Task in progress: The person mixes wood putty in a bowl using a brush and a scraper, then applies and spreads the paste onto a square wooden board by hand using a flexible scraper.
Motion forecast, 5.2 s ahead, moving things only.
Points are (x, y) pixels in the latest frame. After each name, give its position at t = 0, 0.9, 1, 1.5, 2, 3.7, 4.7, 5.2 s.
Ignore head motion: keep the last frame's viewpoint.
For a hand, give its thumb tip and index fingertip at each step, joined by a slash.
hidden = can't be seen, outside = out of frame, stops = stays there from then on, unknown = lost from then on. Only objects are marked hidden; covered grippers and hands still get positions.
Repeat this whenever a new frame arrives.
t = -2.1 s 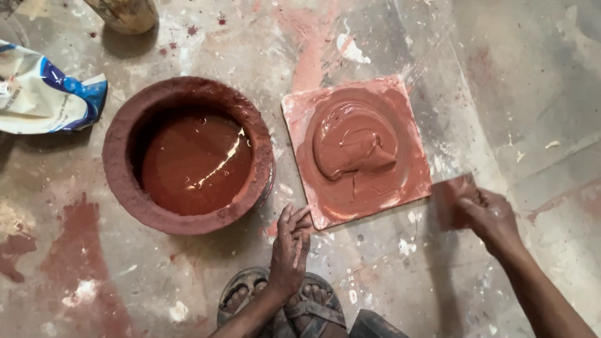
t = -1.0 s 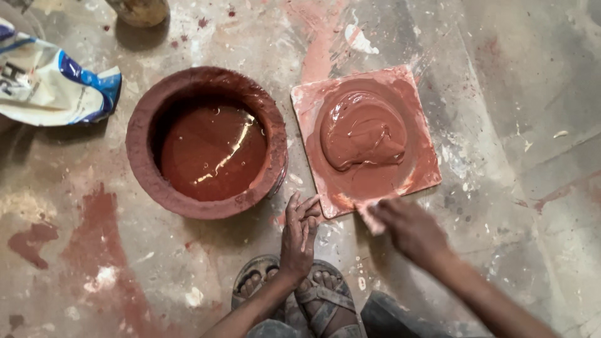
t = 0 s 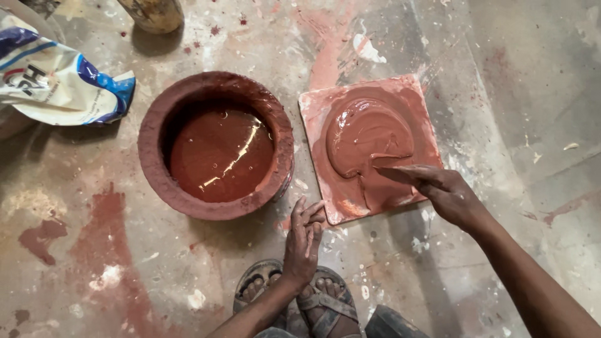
flat putty-stained scraper: (402, 176) (304, 152) (319, 153) (411, 161) (387, 215) hidden (424, 94) (388, 205)
left hand: (319, 223)/(304, 196) (321, 224)/(301, 195) (321, 223)/(300, 194) (320, 222)/(300, 193) (320, 224)/(301, 195) (326, 194)/(326, 185) (316, 220)/(296, 192) (325, 219)/(305, 190)
right hand: (416, 184)/(401, 169) (327, 141)/(286, 156) (341, 144)/(302, 163) (423, 172)/(413, 156) (400, 221)/(380, 204) (386, 172)/(365, 145) (446, 109)/(419, 92) (387, 201)/(386, 205)

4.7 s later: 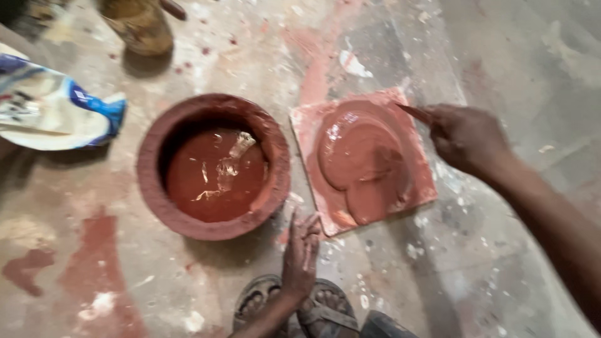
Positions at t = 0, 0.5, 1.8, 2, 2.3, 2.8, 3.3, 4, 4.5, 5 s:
flat putty-stained scraper: (416, 114) (385, 219) (374, 204) (392, 228) (442, 199) (476, 178) (405, 204) (445, 193) (291, 178) (396, 94)
left hand: (315, 235)/(296, 208) (324, 234)/(304, 206) (326, 238)/(307, 208) (325, 240)/(305, 209) (323, 236)/(305, 207) (321, 239)/(303, 211) (324, 236)/(305, 206) (322, 239)/(304, 210) (324, 245)/(302, 217) (318, 239)/(298, 209)
right hand: (437, 129)/(412, 112) (384, 215)/(383, 218) (380, 211)/(371, 195) (407, 233)/(387, 224) (466, 207)/(451, 196) (512, 182)/(490, 178) (425, 201)/(404, 193) (442, 196)/(419, 181) (304, 185)/(268, 189) (407, 100)/(387, 92)

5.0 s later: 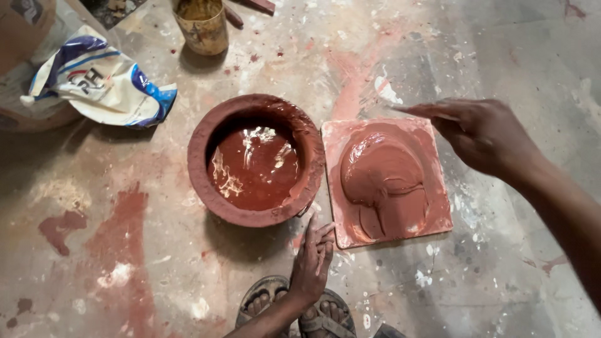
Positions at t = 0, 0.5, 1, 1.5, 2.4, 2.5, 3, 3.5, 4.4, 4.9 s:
flat putty-stained scraper: (423, 113) (421, 156) (391, 203) (407, 204) (418, 195) (403, 205) (450, 216) (318, 161) (428, 199) (376, 198)
left hand: (329, 242)/(313, 212) (333, 240)/(317, 210) (332, 243)/(315, 213) (333, 253)/(318, 223) (335, 241)/(320, 212) (335, 240)/(318, 211) (333, 241)/(318, 211) (331, 241)/(315, 211) stops
right hand: (433, 119)/(414, 110) (429, 156)/(413, 148) (392, 210)/(388, 205) (427, 211)/(413, 201) (425, 207)/(415, 188) (411, 227)/(403, 198) (456, 219)/(434, 211) (330, 160)/(296, 166) (431, 204)/(428, 195) (380, 196)/(379, 205)

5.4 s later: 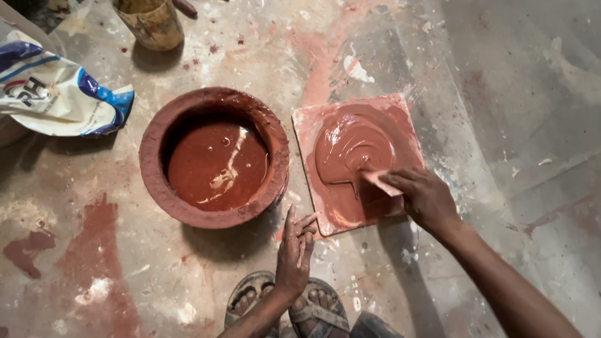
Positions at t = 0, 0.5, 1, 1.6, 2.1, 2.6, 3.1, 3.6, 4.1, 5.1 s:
flat putty-stained scraper: (382, 182) (376, 189) (417, 198) (355, 154) (324, 176) (360, 109) (328, 182) (393, 161) (373, 216) (379, 197)
right hand: (396, 193)/(382, 179) (397, 199)/(379, 183) (431, 206)/(412, 198) (358, 159)/(328, 148) (331, 174)/(305, 192) (370, 105)/(361, 97) (324, 183)/(340, 191) (410, 175)/(390, 174) (395, 221)/(376, 208) (391, 194)/(380, 184)

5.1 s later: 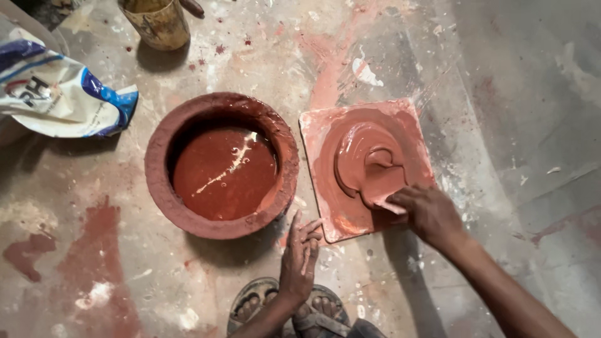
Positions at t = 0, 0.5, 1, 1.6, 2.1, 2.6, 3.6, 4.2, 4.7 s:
flat putty-stained scraper: (391, 204) (392, 219) (458, 172) (269, 170) (345, 185) (332, 144) (418, 226) (427, 195) (371, 184)
right hand: (403, 201)/(391, 191) (411, 221)/(385, 207) (467, 181)/(430, 171) (314, 145)/(250, 171) (355, 185)/(315, 196) (345, 155)/(343, 165) (432, 247)/(419, 223) (433, 199)/(425, 187) (378, 175)/(376, 183)

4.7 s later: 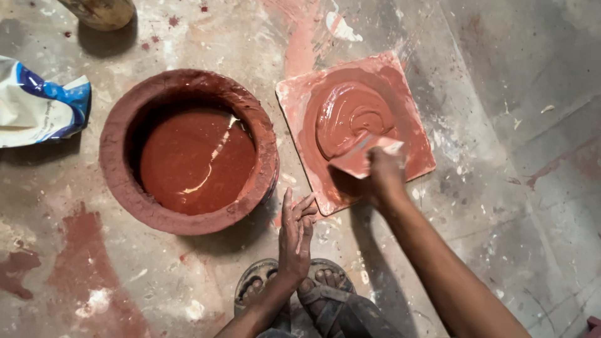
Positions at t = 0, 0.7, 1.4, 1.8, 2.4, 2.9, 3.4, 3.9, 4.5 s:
flat putty-stained scraper: (364, 156) (442, 149) (449, 136) (464, 138) (374, 199) (362, 212) (424, 195) (418, 166) (399, 158)
right hand: (371, 146)/(369, 155) (450, 148)/(447, 157) (449, 133)/(443, 138) (467, 137)/(462, 137) (376, 200)/(368, 183) (373, 228)/(358, 201) (420, 200)/(420, 194) (412, 189)/(416, 164) (413, 165)/(395, 146)

